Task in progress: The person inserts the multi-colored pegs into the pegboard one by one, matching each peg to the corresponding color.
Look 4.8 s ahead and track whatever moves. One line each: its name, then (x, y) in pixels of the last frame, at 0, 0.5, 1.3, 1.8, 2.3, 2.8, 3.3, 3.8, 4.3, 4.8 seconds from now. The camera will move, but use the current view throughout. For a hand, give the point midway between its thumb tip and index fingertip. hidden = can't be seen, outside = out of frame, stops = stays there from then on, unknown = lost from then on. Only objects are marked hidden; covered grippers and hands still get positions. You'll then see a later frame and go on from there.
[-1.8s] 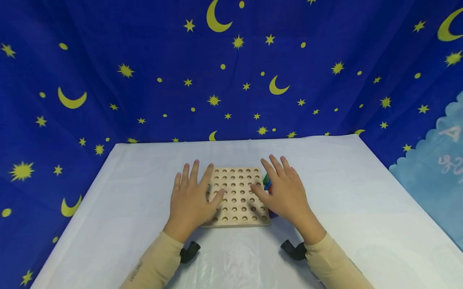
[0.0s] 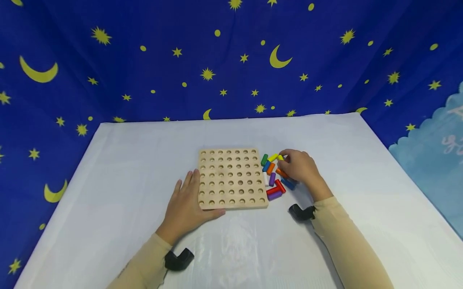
yellow peg: (281, 158) (253, 144) (244, 148) stops
yellow peg: (273, 158) (273, 158) (273, 158) (273, 158) (271, 158) (269, 151) (255, 145) stops
right hand: (277, 159) (249, 144) (241, 149) (260, 147) (269, 160) (263, 152) (251, 146) (250, 149) (260, 148) (260, 156)

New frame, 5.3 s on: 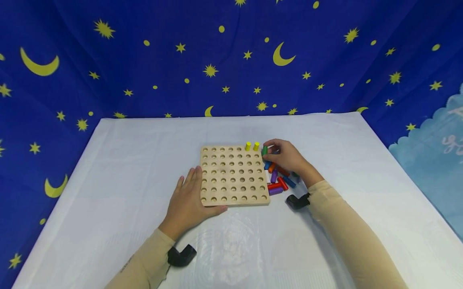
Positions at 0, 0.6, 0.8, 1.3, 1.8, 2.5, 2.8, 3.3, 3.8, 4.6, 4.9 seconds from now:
green peg: (265, 151) (250, 150) stops
green peg: (296, 170) (296, 170) (296, 170) (296, 170) (296, 170) (297, 167) (295, 164) (279, 157) (262, 151) (256, 150) (256, 150)
right hand: (261, 151) (247, 151) (246, 151) (245, 155) (271, 146) (291, 168) (289, 165) (274, 157) (257, 152) stops

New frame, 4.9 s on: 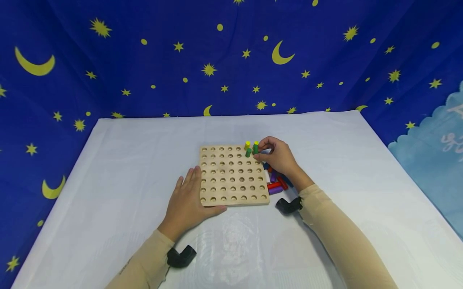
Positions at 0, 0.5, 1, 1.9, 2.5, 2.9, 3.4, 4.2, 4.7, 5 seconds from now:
orange peg: (283, 171) (283, 171) (283, 171) (281, 168) (270, 163) (254, 161) (251, 159) stops
right hand: (255, 152) (256, 154) (276, 158) (280, 168) (266, 161) (251, 160) (248, 161) (269, 159) stops

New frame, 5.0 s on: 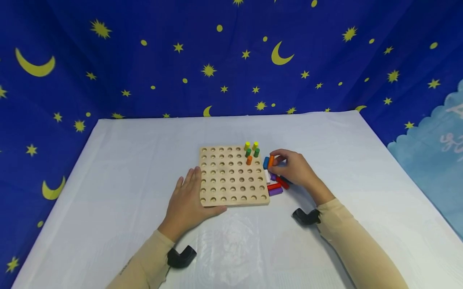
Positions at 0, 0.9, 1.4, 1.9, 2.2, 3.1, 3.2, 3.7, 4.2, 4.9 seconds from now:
orange peg: (271, 161) (259, 158) stops
blue peg: (287, 179) (287, 179) (287, 179) (287, 179) (286, 178) (269, 163) (264, 163) (251, 167) stops
right hand: (268, 163) (256, 159) (255, 162) (279, 161) (284, 179) (267, 165) (261, 165) (248, 170) stops

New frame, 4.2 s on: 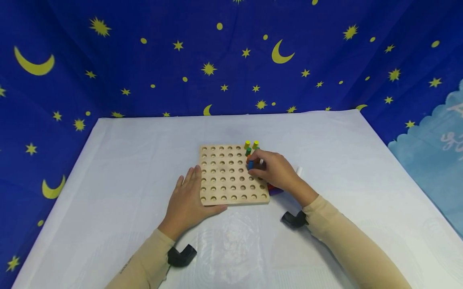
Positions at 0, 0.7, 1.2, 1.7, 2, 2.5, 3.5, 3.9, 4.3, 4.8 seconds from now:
right hand: (247, 168) (247, 169) (255, 158) (264, 159) (263, 160) (261, 160) (259, 167) (261, 165) (270, 171) (269, 171)

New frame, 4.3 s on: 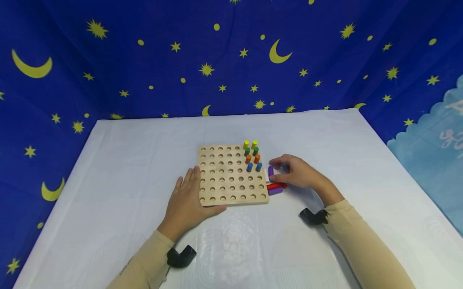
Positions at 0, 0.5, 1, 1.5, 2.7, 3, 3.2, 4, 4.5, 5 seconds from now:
purple peg: (271, 172) (270, 169) (259, 173) (253, 174) stops
purple peg: (275, 191) (275, 191) (275, 191) (275, 191) (275, 191) (275, 191) (275, 192) (266, 179) (262, 173) (261, 173)
right hand: (269, 171) (268, 171) (256, 174) (250, 176) (256, 174) (268, 191) (272, 195) (263, 181) (258, 176) (257, 175)

